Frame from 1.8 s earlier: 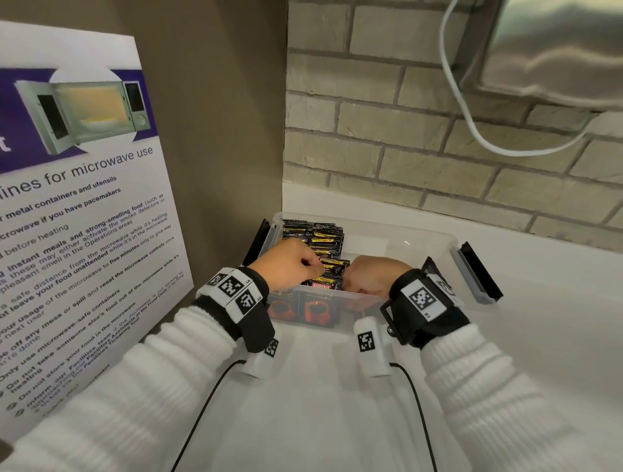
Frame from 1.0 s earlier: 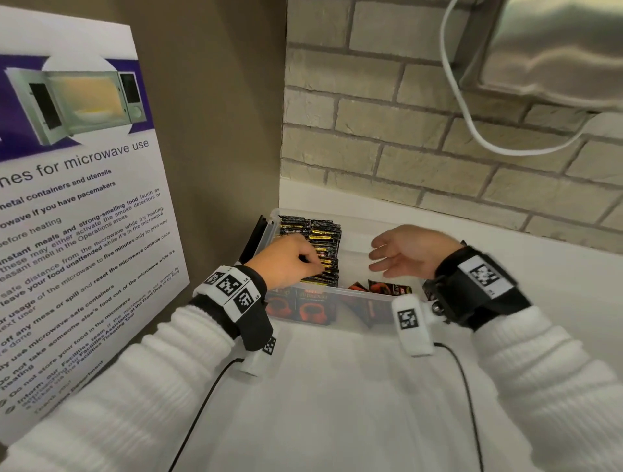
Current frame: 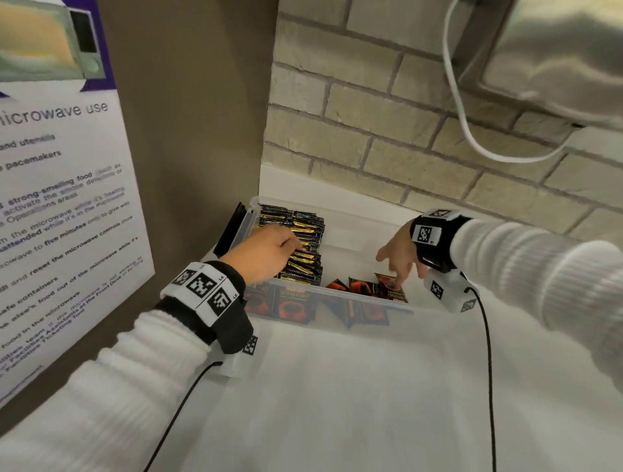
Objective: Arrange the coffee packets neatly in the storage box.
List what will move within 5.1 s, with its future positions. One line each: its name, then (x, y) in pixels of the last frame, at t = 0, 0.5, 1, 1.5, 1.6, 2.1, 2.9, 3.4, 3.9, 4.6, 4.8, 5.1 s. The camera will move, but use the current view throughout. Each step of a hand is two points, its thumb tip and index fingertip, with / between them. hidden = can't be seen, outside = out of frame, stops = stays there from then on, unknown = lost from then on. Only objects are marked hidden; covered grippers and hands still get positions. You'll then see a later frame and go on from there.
bunch of black and red coffee packets: (364, 298) (366, 311) (352, 310) (375, 244) (362, 227) (306, 216) (306, 220) (330, 219) (331, 234) (338, 214) (315, 209) (300, 211)
left hand: (297, 236)/(306, 246) (295, 237)/(306, 247) (294, 238)/(303, 246) (299, 237)/(304, 245) (306, 227)/(307, 237) (313, 208)/(317, 203) (313, 212)/(311, 200) (311, 219)/(316, 210) (307, 224)/(308, 216) (294, 161)/(306, 184) (292, 164)/(328, 191) (273, 168)/(266, 144)
right hand: (400, 285)/(378, 255) (380, 298)/(359, 281) (357, 311)/(340, 314) (377, 250)/(362, 241) (364, 234)/(351, 223) (345, 248)/(349, 214) (348, 222)/(356, 218) (344, 227)/(349, 212) (348, 232)/(351, 202) (342, 217)/(336, 207) (323, 203)/(314, 192) (306, 213)/(297, 208)

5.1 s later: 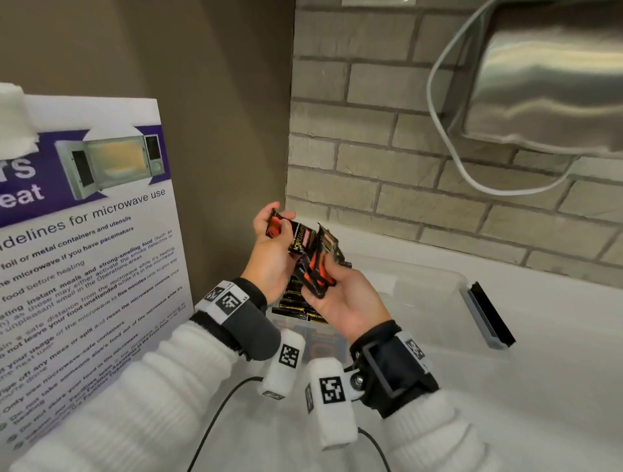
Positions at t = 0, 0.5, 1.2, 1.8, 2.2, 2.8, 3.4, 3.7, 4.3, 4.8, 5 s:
bunch of black and red coffee packets: (313, 256) (331, 242) (301, 259) (298, 255) (304, 270) (370, 291) (365, 282) (365, 283) (373, 286) (336, 332) (336, 335)
left hand: (289, 221)/(282, 203) (298, 217)/(310, 238) (314, 237)/(326, 237) (312, 254)/(314, 211) (317, 240)/(329, 244) (309, 284)/(312, 279) (324, 310)/(332, 300) (322, 321)/(334, 303) (331, 333)/(336, 298) (320, 313)/(335, 292) (322, 294)/(339, 283)
right hand: (319, 257)/(312, 253) (333, 238)/(329, 228) (291, 288)/(304, 217) (290, 284)/(323, 214) (303, 269)/(303, 252) (375, 299)/(361, 290) (363, 293)/(357, 286) (365, 293)/(361, 291) (379, 285)/(377, 274) (347, 323)/(338, 318) (349, 337)/(346, 333)

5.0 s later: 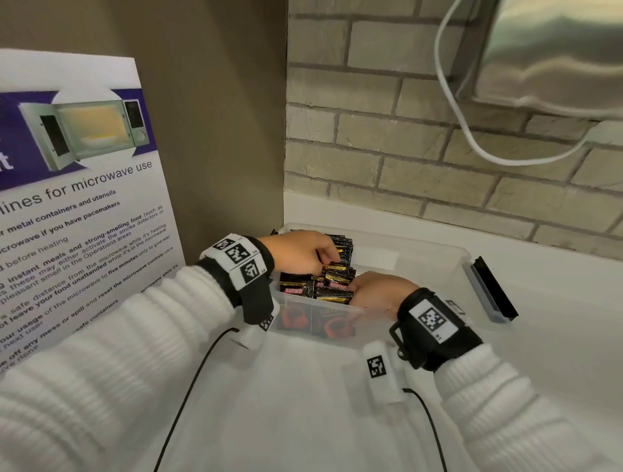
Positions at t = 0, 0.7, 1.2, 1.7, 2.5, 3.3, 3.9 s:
single black and red coffee packet: hidden hidden hidden (346, 324) (313, 267) (335, 320) (290, 311)
left hand: (322, 271)/(339, 259) (322, 263)/(317, 268) (298, 249)/(314, 249) (297, 286)/(294, 271) (293, 253)/(292, 260) (294, 289)/(291, 284) (297, 257)/(297, 258)
right hand: (350, 313)/(347, 309) (355, 261)/(354, 274) (355, 250)/(357, 272) (354, 306)/(354, 302) (325, 244)/(322, 237) (348, 308)/(337, 303) (288, 287)/(284, 281)

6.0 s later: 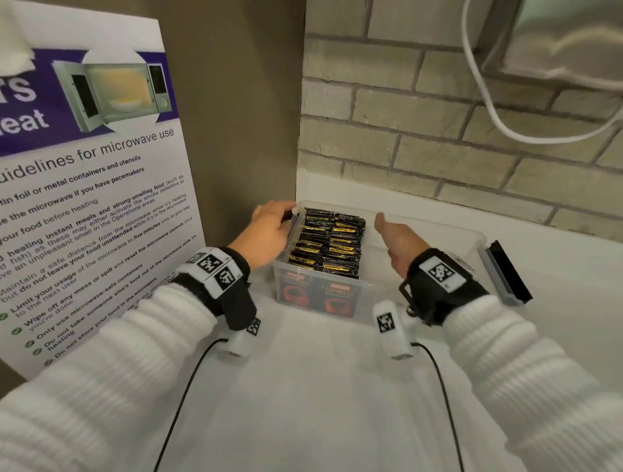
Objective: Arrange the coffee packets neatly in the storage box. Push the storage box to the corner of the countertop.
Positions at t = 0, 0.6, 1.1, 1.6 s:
clear plastic storage box with black latches: (383, 267) (382, 273) (367, 235) (364, 226)
left hand: (288, 221)/(295, 201) (295, 258)/(291, 262) (313, 229)/(275, 228) (320, 213)/(285, 225)
right hand: (384, 214)/(385, 229) (502, 272)/(509, 285) (458, 243)/(461, 256) (448, 227)/(444, 240)

